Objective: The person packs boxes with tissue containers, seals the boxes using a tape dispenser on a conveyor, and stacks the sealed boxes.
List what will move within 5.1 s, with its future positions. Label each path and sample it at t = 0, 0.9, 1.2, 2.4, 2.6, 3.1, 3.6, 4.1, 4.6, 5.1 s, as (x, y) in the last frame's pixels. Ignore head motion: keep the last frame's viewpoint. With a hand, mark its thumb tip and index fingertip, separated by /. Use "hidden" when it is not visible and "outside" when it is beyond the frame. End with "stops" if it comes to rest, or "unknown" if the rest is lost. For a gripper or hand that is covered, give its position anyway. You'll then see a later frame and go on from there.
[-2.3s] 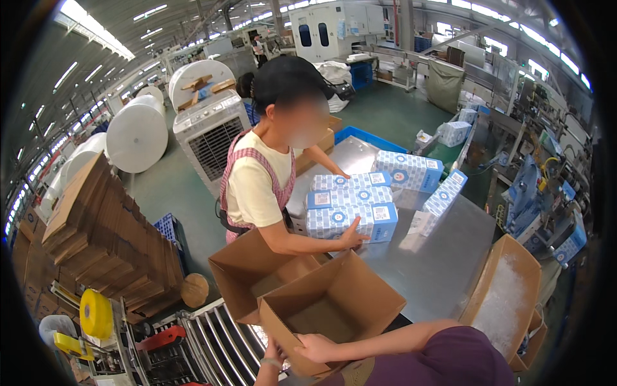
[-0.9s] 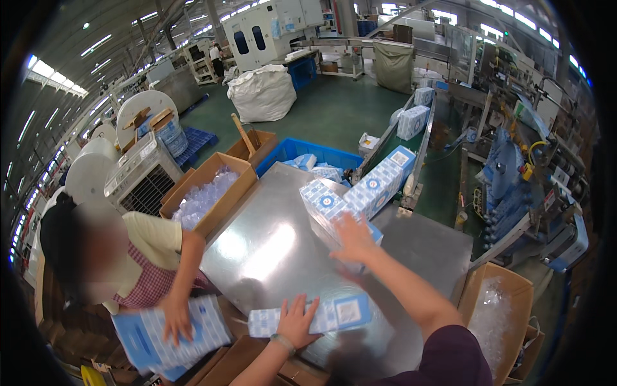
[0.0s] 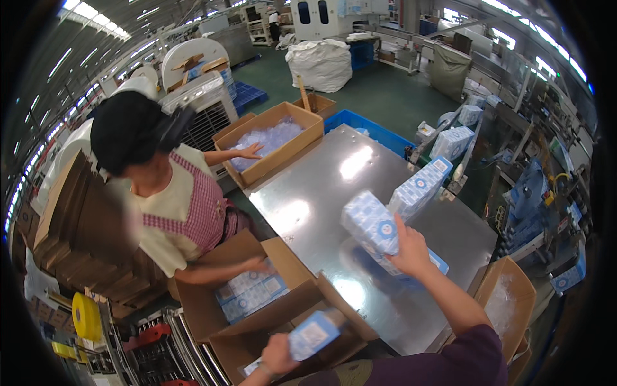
brown cardboard box: (289, 343) (289, 343) (307, 334) (305, 328) stops
blue and white tissue pack: (304, 341) (320, 352) (329, 340) stops
blue and white tissue pack: (386, 234) (308, 340) (310, 329) stops
blue and white tissue pack: hidden hidden hidden (477, 159) (477, 159) (477, 159) (477, 159) (477, 159) (443, 193) (407, 237)
small clear plastic packet: hidden hidden (491, 304) (396, 344) (353, 350) (328, 355) hidden hidden hidden hidden
left hand: (300, 358)/(291, 337) (332, 370)/(331, 361) (336, 366)/(343, 350) (368, 370)/(374, 354) (349, 370)/(362, 364) (320, 372)/(329, 367) (324, 354)/(323, 353) (326, 346)/(327, 344) (322, 332)/(320, 326) (363, 276)/(365, 245)
right hand: (386, 258)/(399, 217) (308, 334)/(298, 323) (480, 304)/(490, 301) (408, 345)/(407, 331) (368, 347)/(358, 343) (340, 352)/(336, 345) (391, 340)/(397, 327) (410, 335)/(416, 324) (429, 206)/(422, 189) (383, 222)/(383, 197)

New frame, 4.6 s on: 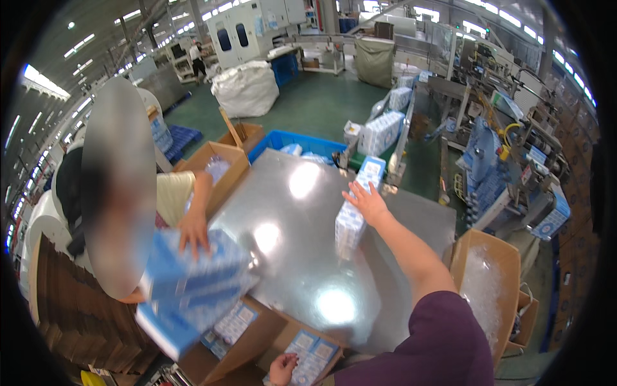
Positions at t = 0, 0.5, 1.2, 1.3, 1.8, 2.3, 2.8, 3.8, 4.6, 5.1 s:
blue and white tissue pack: (359, 203) (320, 266) (289, 278) (264, 291) (289, 378) (298, 376) (304, 362) hidden hidden hidden
blue and white tissue pack: (381, 133) (381, 133) (348, 223) (354, 232) (237, 310) (266, 353) (280, 352) hidden hidden hidden
blue and white tissue pack: (399, 98) (399, 98) (399, 98) (399, 98) (399, 98) (399, 98) (349, 206) (302, 242) (266, 375) (274, 374)
blue and white tissue pack: hidden (390, 97) (390, 97) (390, 97) (390, 97) (390, 97) (390, 97) (361, 171) (317, 260) (253, 357)
left hand: (296, 361)/(293, 355) (310, 302)/(301, 272) (277, 317)/(257, 300) (263, 336)/(234, 320) outside/(283, 371) (315, 382)/(296, 367) (291, 351)/(285, 344) (283, 303)/(272, 288) (284, 374)/(265, 362) (297, 378)/(271, 364)
right hand: (360, 212)/(347, 198) (313, 246)/(305, 221) (352, 245)/(353, 208) (360, 242)/(367, 210) (281, 328)/(277, 290) (279, 351)/(269, 350) (351, 210)/(335, 196) (356, 182)/(347, 162) (331, 266)/(337, 241) (278, 362)/(260, 357)

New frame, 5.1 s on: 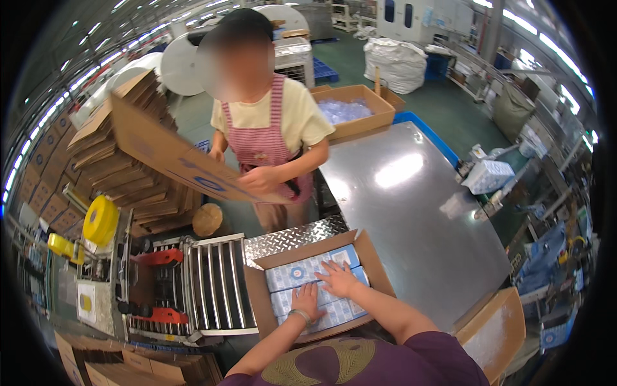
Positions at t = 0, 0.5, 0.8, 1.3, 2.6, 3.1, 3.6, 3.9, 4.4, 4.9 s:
brown cardboard box: (316, 288) (322, 290) (275, 291) (211, 297) (158, 278) (126, 291) (126, 291) (126, 291) hidden hidden
brown cardboard box: (111, 376) (111, 376) (111, 376) (111, 376) (111, 376) (111, 376) hidden hidden outside hidden
left hand: (325, 313)/(314, 287) (270, 312)/(261, 309) (219, 310)/(213, 306) (202, 332)/(201, 319) (174, 281)/(165, 271) (146, 362)/(139, 356) outside outside outside outside
right hand: (326, 288)/(316, 274) (376, 282)/(376, 275) (325, 288)/(324, 281) (233, 318)/(227, 293) (198, 267)/(207, 269) (196, 293)/(206, 296) (242, 310)/(245, 311) (267, 297)/(268, 298) (305, 289)/(308, 293) (285, 294)/(289, 295)

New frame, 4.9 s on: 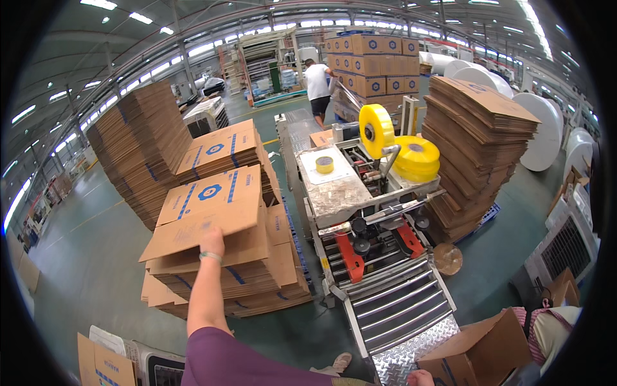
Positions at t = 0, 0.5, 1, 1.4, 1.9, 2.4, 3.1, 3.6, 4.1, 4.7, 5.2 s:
brown cardboard box: (205, 210) (307, 333) (449, 377) outside outside outside outside outside outside outside outside
left hand: (218, 234)/(220, 232) outside (436, 328)/(434, 306) (461, 357)/(476, 343) (453, 358)/(448, 354) outside (396, 347)/(408, 334) (420, 360)/(413, 367) (409, 359)/(407, 352) unknown
right hand: (413, 374)/(410, 375) outside/(437, 373) outside outside unknown

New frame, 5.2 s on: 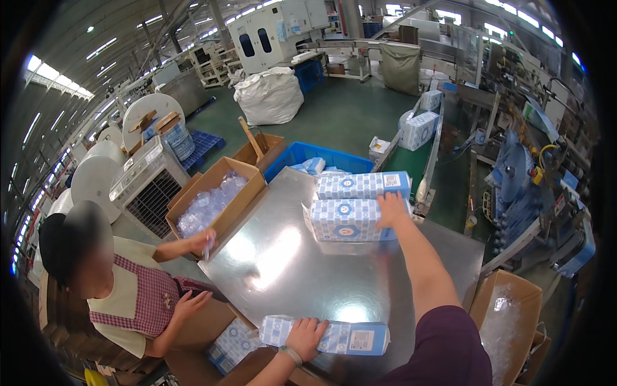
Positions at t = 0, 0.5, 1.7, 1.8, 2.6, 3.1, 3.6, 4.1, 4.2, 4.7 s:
blue and white tissue pack: (325, 336) (238, 384) outside outside outside stops
blue and white tissue pack: (357, 220) (381, 290) outside outside (295, 384) stops
small clear plastic packet: hidden hidden hidden hidden (451, 382) (444, 380) (442, 357) outside outside outside
left hand: (316, 341)/(326, 320) (249, 378)/(220, 361) outside outside outside outside outside outside outside outside
right hand: (378, 229)/(381, 200) (389, 304)/(405, 264) outside outside (441, 383)/(446, 382) outside/(453, 379) (432, 361)/(433, 359) outside outside outside

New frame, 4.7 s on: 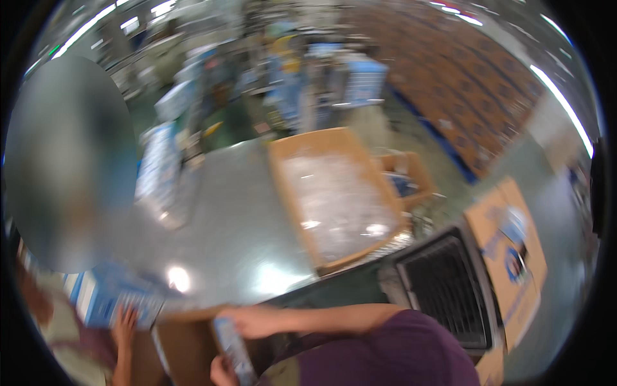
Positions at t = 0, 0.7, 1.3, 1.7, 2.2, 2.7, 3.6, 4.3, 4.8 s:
blue and white tissue pack: (159, 166) (159, 166) (159, 166) (166, 189) (156, 278) (121, 275) (251, 347) (232, 335) hidden
blue and white tissue pack: (175, 100) (175, 100) (175, 100) (175, 100) (140, 176) (161, 210) (200, 366) (210, 332) hidden
blue and white tissue pack: hidden (143, 111) (143, 111) (143, 111) (143, 111) (143, 111) (143, 111) (168, 197) (141, 272)
blue and white tissue pack: hidden hidden hidden (120, 88) (120, 88) (120, 88) (120, 88) (120, 88) (122, 159)
left hand: (231, 361)/(228, 358) (273, 341)/(274, 339) (269, 342)/(264, 335) (211, 350)/(208, 347) (181, 279)/(157, 259) (140, 307)/(114, 301) (268, 355)/(243, 349) (208, 351)/(203, 349) (185, 292)/(163, 271)
right hand: (238, 330)/(225, 321) (290, 310)/(281, 301) (215, 258)/(201, 248) (164, 201)/(151, 192) (146, 202)/(130, 189) (174, 222)/(155, 195) (215, 358)/(206, 376) (163, 196)/(149, 198) (149, 202)/(132, 192)

